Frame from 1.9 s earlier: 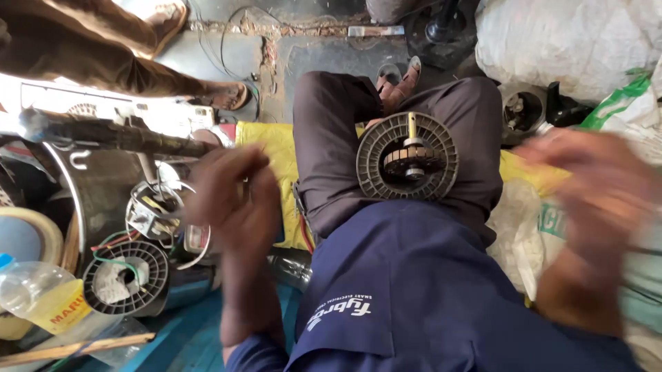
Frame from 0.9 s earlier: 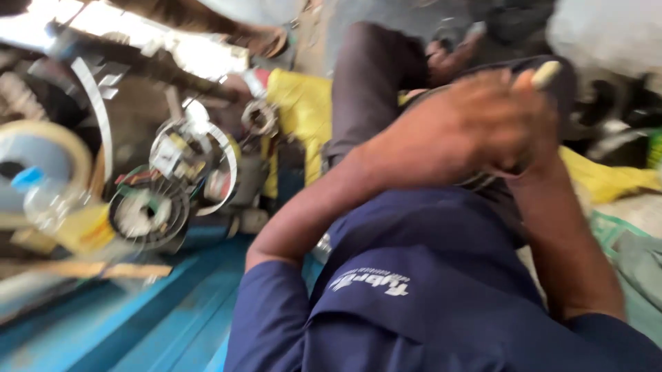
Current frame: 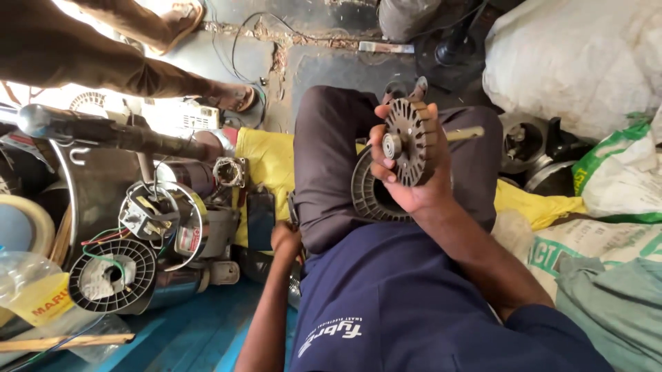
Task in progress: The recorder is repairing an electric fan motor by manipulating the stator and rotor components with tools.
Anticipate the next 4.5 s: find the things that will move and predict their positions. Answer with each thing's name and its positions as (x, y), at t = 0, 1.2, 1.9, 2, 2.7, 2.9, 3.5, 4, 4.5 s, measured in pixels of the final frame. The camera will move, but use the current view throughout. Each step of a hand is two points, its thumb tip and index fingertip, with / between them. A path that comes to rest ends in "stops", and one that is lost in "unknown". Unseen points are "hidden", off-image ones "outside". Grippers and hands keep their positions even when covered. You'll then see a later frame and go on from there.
slotted round motor core with shaft: (410, 142) (426, 145) (430, 143) (427, 138) (435, 118) (449, 112) (441, 115) (433, 152) (419, 174)
red-handled pliers: (293, 215) (284, 209) (435, 246) hidden hidden hidden (338, 283) (274, 181) (285, 223)
left hand: (297, 230)/(288, 228) (287, 229)/(290, 218) (355, 186)/(347, 181) (366, 188)/(365, 177) (358, 186)/(349, 177) (363, 180)/(363, 169) (363, 178)/(367, 160) (280, 178)/(277, 172) (327, 177)/(324, 161)
right hand: (440, 109)/(382, 114) (435, 122)/(381, 123) (448, 107)/(402, 117) (448, 107)/(405, 114) (458, 95)/(431, 96) (443, 102)/(462, 84) (450, 99)/(463, 82) (464, 111)/(398, 136) (428, 144)/(391, 175)

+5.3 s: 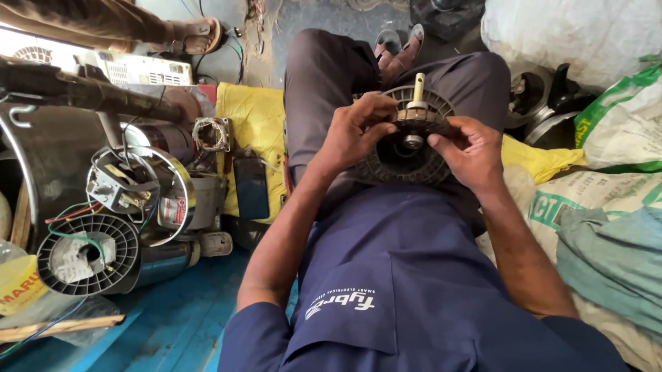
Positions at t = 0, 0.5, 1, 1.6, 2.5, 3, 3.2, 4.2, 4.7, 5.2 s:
slotted round motor core with shaft: (415, 123) (422, 124) (430, 129) (430, 132) (440, 128) (444, 126) (442, 126) (410, 133) (424, 108) (417, 123)
red-handled pliers: (287, 178) (287, 178) (284, 148) (294, 147) (464, 84) hidden hidden (365, 29) (381, 131) (331, 115)
left hand: (391, 127)/(393, 103) (286, 174)/(279, 171) (287, 183)/(279, 179) (289, 181)/(287, 180) (380, 170)/(371, 158) (357, 154)/(352, 148) (367, 168)/(359, 163) (395, 123)/(391, 108) (365, 147)/(356, 142) (340, 143)/(333, 140)
right hand: (432, 138)/(436, 124) (415, 132)/(419, 114) (441, 118)/(445, 108) (440, 132)/(449, 121) (443, 135)/(457, 115) (441, 133)/(454, 116) (435, 130)/(451, 110) (442, 138)/(437, 107) (431, 119)/(444, 108) (425, 131)/(435, 113)

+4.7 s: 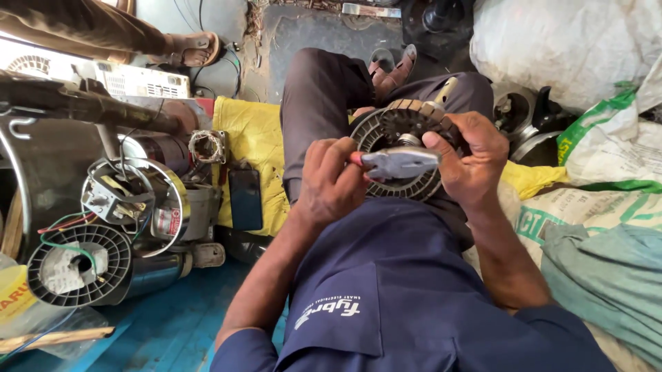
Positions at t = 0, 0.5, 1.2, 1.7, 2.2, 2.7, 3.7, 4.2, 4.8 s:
slotted round motor core with shaft: (419, 124) (413, 138) (407, 151) (406, 152) (410, 146) (410, 147) (414, 146) (423, 143) (423, 140)
red-handled pliers: (381, 162) (338, 127) (279, 166) (286, 160) stops
short steel rod: hidden hidden hidden hidden hidden hidden (277, 223) (428, 104) (401, 87)
left hand: (362, 159)/(353, 155) (337, 155)/(331, 153) (280, 174)/(279, 181) (369, 155)/(366, 127) (295, 154)/(295, 140) (313, 143)/(314, 133) (283, 212)/(275, 212) (402, 122)/(407, 89) (395, 124)/(402, 106)
right hand: (426, 135)/(438, 125) (420, 146)/(429, 129) (414, 166)/(418, 149) (427, 159)/(434, 143) (425, 154)/(431, 138) (424, 159)/(427, 145) (419, 152)/(429, 130) (418, 151)/(429, 135) (418, 145)/(430, 133)

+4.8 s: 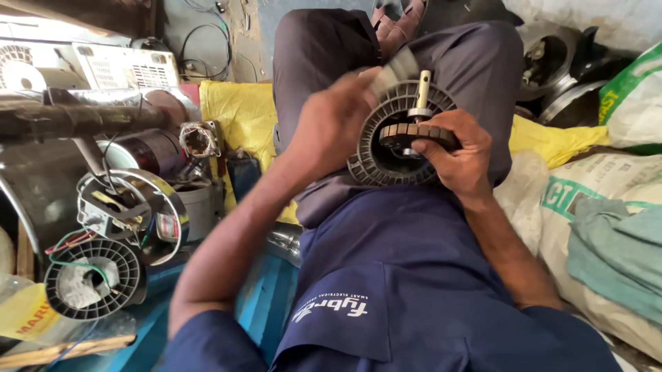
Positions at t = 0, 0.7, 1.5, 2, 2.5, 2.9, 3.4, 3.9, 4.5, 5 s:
slotted round motor core with shaft: (418, 134) (408, 127) (411, 125) (412, 128) (421, 122) stops
short steel rod: (387, 79) (365, 86) (378, 64) (357, 79) (417, 47) (403, 92) (379, 98) (420, 131) (377, 108) (420, 145)
left hand: (382, 124)/(390, 99) (346, 107)/(353, 72) (369, 84)/(377, 53) (337, 102)/(343, 77) (392, 102)/(396, 67) (384, 123)/(392, 98) (356, 128)/(359, 99) (397, 167)/(419, 145) (353, 137)/(340, 101) (394, 163)/(416, 140)
right hand: (412, 141)/(425, 126) (420, 139)/(431, 121) (422, 137)/(443, 106) (400, 141)/(420, 120) (419, 133)/(438, 117) (412, 128)/(437, 110) (427, 130)/(443, 117) (416, 138)/(428, 115) (413, 135)/(425, 116) (419, 132)/(431, 114)

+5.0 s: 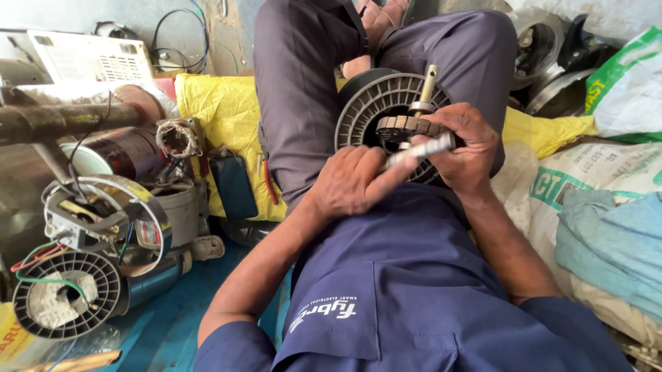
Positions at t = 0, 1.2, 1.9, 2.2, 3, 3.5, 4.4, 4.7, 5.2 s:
slotted round motor core with shaft: (416, 128) (413, 126) (419, 130) (420, 129) (411, 131) (408, 132) (406, 136) (408, 144) (411, 142)
short steel rod: (417, 152) (431, 151) (355, 109) (416, 93) (415, 156) (431, 152) (277, 111) (323, 123) (253, 141)
left hand: (390, 170)/(413, 149) (391, 172)/(419, 149) (343, 140)/(350, 111) (385, 136)/(386, 91) (387, 175)/(407, 155) (393, 175)/(422, 148) (284, 140)/(278, 119) (323, 146)/(325, 137) (257, 150)/(247, 148)
right hand: (414, 137)/(425, 119) (415, 136)/(430, 120) (420, 140)/(432, 123) (418, 144)/(429, 122) (407, 144)/(419, 122) (413, 137)/(421, 122) (408, 147)/(421, 138) (425, 159)/(432, 135) (443, 150)/(437, 127)

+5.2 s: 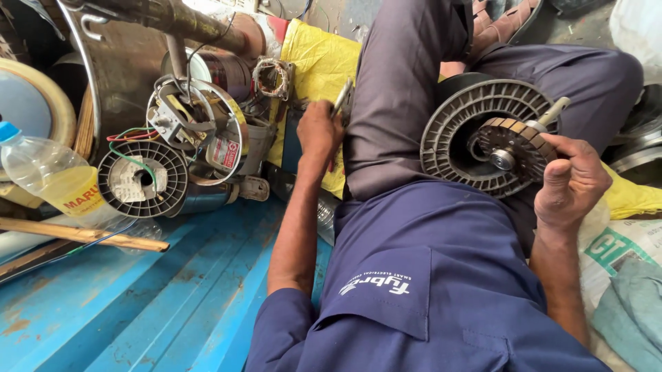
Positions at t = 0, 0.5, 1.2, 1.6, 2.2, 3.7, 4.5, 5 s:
red-handled pliers: (333, 157) (333, 157) (333, 157) (333, 157) (333, 157) (333, 148) (430, 118) (410, 129)
square stator with copper windings: (272, 79) (277, 72) (368, 80) (546, 141) (578, 145) (555, 173) (617, 188) (583, 186)
left hand: (341, 111)/(333, 105) (305, 83)/(289, 71) (389, 99)/(330, 41) (523, 197)/(498, 49) (339, 137)/(333, 124) (334, 143)/(325, 139) (339, 122)/(345, 87) (372, 146)/(373, 115)
right hand: (556, 165)/(547, 143) (559, 169)/(546, 147) (607, 147)/(622, 130) (561, 121)/(532, 78) (554, 134)/(539, 107) (542, 155)/(498, 126) (594, 175)/(562, 122) (556, 183)/(566, 120)

